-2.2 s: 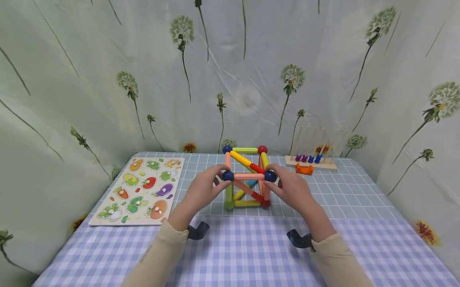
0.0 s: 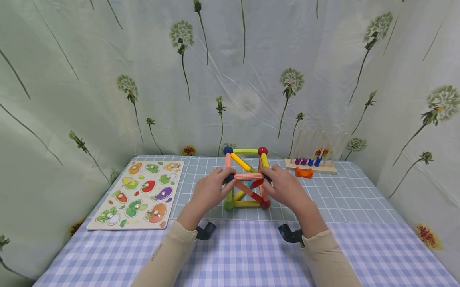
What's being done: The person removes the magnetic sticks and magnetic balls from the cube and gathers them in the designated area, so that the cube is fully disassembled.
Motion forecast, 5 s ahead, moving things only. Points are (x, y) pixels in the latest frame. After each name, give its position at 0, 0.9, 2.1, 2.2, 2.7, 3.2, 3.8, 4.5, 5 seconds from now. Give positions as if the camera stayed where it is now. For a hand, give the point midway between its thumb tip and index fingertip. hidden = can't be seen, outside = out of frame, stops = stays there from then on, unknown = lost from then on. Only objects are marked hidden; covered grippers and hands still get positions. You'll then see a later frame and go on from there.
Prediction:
dark blue magnetic ball: (267, 178) (288, 164) (307, 183) (308, 183) (309, 183) (304, 182) (296, 182) (292, 183) (290, 180)
short red magnetic stick: (257, 183) (276, 173) (310, 198) (310, 199) hidden hidden hidden hidden hidden
right hand: (258, 179) (280, 163) (302, 184) (303, 183) (305, 184) (301, 182) (296, 183) (289, 184) (291, 181)

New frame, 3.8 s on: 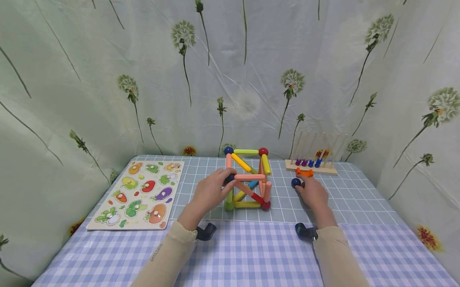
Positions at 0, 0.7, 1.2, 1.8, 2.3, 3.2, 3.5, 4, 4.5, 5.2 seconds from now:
long pink magnetic stick: (250, 177) (250, 177) (250, 177) (250, 177) (249, 178) (250, 179) (265, 174) (304, 169) (316, 175) (321, 192)
right hand: (296, 183) (289, 185) (291, 182) (286, 162) (255, 179) (251, 180) (267, 168) (302, 153) (311, 171) (319, 188)

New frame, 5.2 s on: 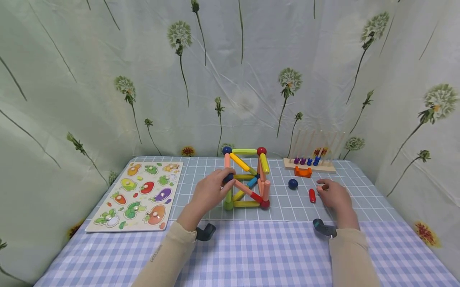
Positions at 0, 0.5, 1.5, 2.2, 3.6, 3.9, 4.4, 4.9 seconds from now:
short red magnetic stick: (312, 195) (312, 196) (288, 195) (265, 221) (250, 233) stops
long pink magnetic stick: (266, 190) (266, 190) (266, 190) (266, 190) (265, 190) (265, 191) (272, 192) (278, 195)
right hand: (318, 186) (310, 190) (282, 192) (260, 218) (262, 184) (263, 186) (272, 186) (279, 192)

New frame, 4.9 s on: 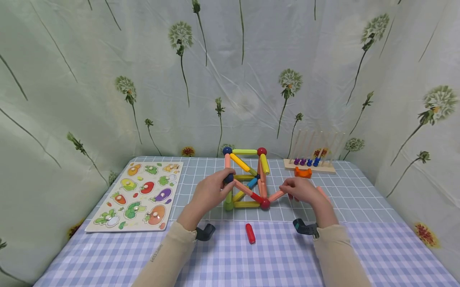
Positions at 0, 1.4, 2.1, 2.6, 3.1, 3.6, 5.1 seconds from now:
long pink magnetic stick: (278, 195) (300, 186) (319, 197) (318, 198) (316, 190) hidden (321, 198)
right hand: (279, 192) (301, 176) (312, 185) (315, 189) (316, 189) (298, 167) (268, 169)

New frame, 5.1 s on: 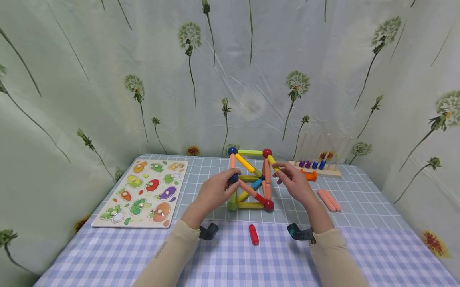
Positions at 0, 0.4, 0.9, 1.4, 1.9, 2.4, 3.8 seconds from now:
long yellow-green magnetic stick: (274, 165) (274, 167) (293, 170) (314, 185) (318, 198) (320, 200) hidden
right hand: (274, 170) (274, 174) (292, 169) (311, 180) (315, 188) (314, 193) (295, 172)

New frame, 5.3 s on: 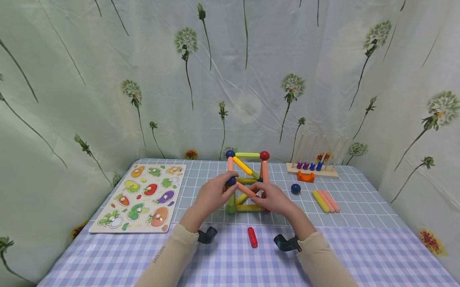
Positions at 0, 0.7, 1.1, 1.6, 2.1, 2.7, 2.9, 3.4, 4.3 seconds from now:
long pink magnetic stick: (246, 190) (251, 182) (251, 187) (258, 189) (285, 179) (308, 186) (311, 191) (316, 201) (313, 195)
right hand: (246, 198) (253, 184) (253, 192) (260, 188) (284, 173) (302, 174) (304, 179) (308, 191) (311, 197)

